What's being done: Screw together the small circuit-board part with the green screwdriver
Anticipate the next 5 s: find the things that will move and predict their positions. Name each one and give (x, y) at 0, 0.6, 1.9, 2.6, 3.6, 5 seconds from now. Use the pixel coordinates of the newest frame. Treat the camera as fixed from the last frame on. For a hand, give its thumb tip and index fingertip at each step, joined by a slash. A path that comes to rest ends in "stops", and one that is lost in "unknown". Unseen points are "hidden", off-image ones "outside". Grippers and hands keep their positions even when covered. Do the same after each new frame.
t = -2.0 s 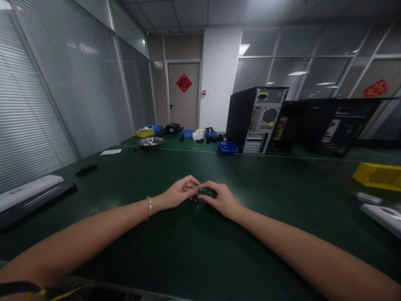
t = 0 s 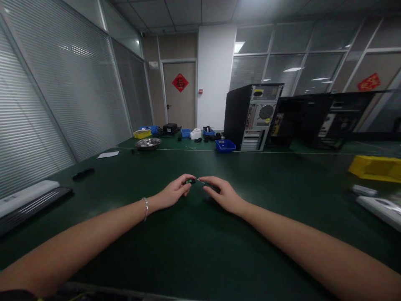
small black circuit-board part: (190, 181) (192, 183) (192, 186) (185, 177) (190, 183) (191, 197)
left hand: (192, 184)/(197, 180) (191, 185)/(197, 181) (190, 185)/(197, 183) (187, 181)/(189, 177) (192, 188)/(198, 180) (192, 194)/(198, 194)

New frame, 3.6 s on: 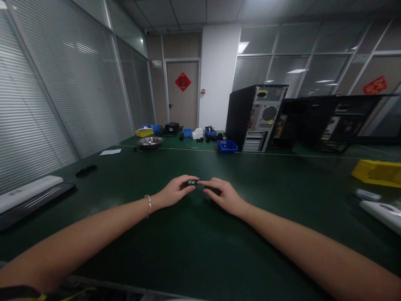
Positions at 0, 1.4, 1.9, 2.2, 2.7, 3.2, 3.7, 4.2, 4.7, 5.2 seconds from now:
small black circuit-board part: (192, 182) (193, 196) (193, 192) (194, 192) (195, 185) (194, 185) (195, 184) (196, 188) (199, 189) (197, 186)
left hand: (194, 187)/(200, 180) (194, 193)/(200, 193) (199, 202)/(196, 190) (200, 200)/(197, 190) (193, 188)/(200, 181) (195, 196)/(197, 181) (198, 188)/(194, 183) (198, 193)/(199, 186) (199, 193)/(200, 187) (197, 190)/(200, 182)
right hand: (206, 191)/(198, 182) (207, 189)/(201, 180) (207, 189)/(201, 181) (207, 191)/(205, 187) (207, 188)/(204, 189) (203, 186)/(204, 187) (202, 186)/(203, 186) stops

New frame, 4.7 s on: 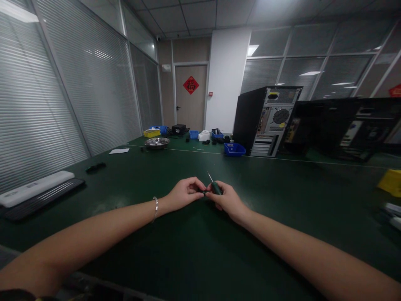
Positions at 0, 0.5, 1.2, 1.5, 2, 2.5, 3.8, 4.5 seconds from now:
small black circuit-board part: (204, 192) (203, 189) (160, 161) (130, 155) (167, 165) (195, 186) (197, 187) (200, 189)
left hand: (204, 196)/(206, 190) (203, 193)/(206, 185) (162, 159)/(162, 157) (131, 153)/(132, 154) (168, 162)/(168, 161) (198, 191)/(201, 186) (198, 192)/(204, 186) (199, 192)/(205, 187)
right hand: (206, 194)/(208, 191) (206, 193)/(206, 189) (207, 193)/(207, 187) (207, 194)/(207, 189) (209, 191)/(208, 187) (211, 193)/(204, 184) (210, 195)/(203, 190) (211, 196)/(204, 193)

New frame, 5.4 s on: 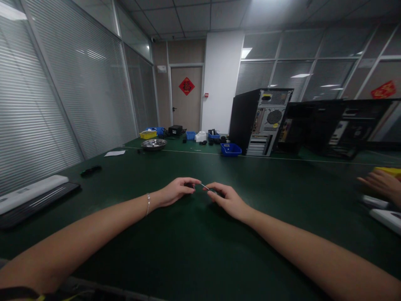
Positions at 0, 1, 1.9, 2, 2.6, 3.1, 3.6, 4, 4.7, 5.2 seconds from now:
small black circuit-board part: (193, 186) (196, 181) (196, 184) (197, 184) (197, 187) (195, 182) (191, 177) (197, 184) (198, 187) (193, 189)
left hand: (192, 192)/(200, 183) (195, 187)/(198, 181) (195, 184)/(198, 185) (195, 184)/(198, 184) (195, 184)/(201, 185) (192, 180)/(194, 177) (192, 181)/(196, 177) (195, 184)/(202, 179) (196, 187)/(202, 183) (196, 190)/(197, 193)

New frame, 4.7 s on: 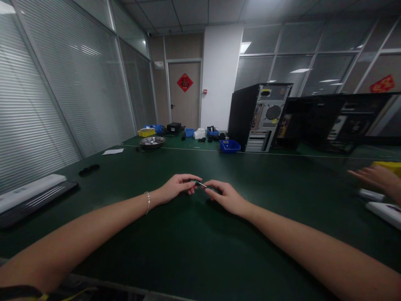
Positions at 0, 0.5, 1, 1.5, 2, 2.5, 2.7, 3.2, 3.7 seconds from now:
green screwdriver: (214, 189) (214, 189) (214, 188) (211, 192) (220, 181) (215, 186) stops
left hand: (195, 184)/(201, 180) (195, 186)/(196, 190) (198, 199)/(199, 187) (196, 196)/(199, 186) (195, 193)/(201, 182) (195, 190)/(199, 183) (196, 184)/(197, 186) (197, 185)/(199, 188) (199, 189)/(199, 188)
right hand: (207, 191)/(200, 188) (207, 189)/(202, 187) (207, 189)/(202, 186) (204, 202)/(205, 196) (211, 183)/(212, 189) (206, 190)/(204, 188) stops

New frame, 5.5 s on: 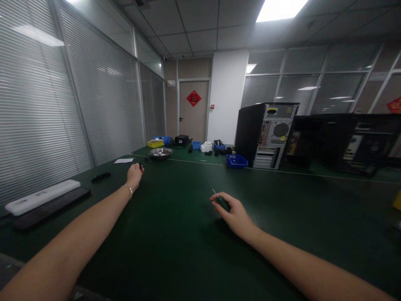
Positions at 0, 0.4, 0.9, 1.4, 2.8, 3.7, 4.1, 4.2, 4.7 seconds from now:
small black circuit-board part: (141, 168) (164, 170) (200, 195) (199, 198) (198, 198) (197, 193) (195, 191) stops
left hand: (146, 164)/(145, 163) (165, 167)/(170, 170) (200, 194)/(206, 198) (202, 201)/(207, 199) (202, 202)/(208, 200) (199, 196)/(198, 188) (199, 195)/(200, 189) (199, 195)/(199, 190) (198, 195)/(201, 185)
right hand: (215, 204)/(211, 201) (214, 204)/(211, 199) (214, 204)/(207, 194) stops

